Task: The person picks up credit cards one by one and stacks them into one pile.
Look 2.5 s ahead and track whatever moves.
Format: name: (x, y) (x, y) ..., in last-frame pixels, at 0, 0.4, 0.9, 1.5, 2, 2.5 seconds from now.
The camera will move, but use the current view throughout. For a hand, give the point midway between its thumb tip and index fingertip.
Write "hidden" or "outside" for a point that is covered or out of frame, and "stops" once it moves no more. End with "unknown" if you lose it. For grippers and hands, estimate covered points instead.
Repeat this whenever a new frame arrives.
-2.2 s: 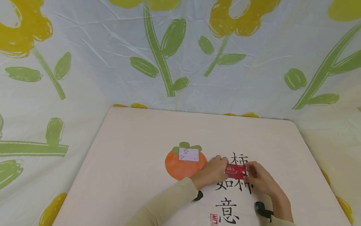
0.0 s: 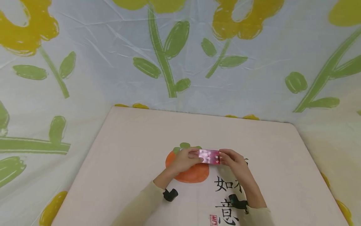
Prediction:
red VIP card: (209, 157) (196, 152) (189, 152) (190, 154) stops
left hand: (208, 155) (195, 150) (187, 148) (188, 151) stops
right hand: (226, 152) (212, 149) (205, 148) (205, 150) stops

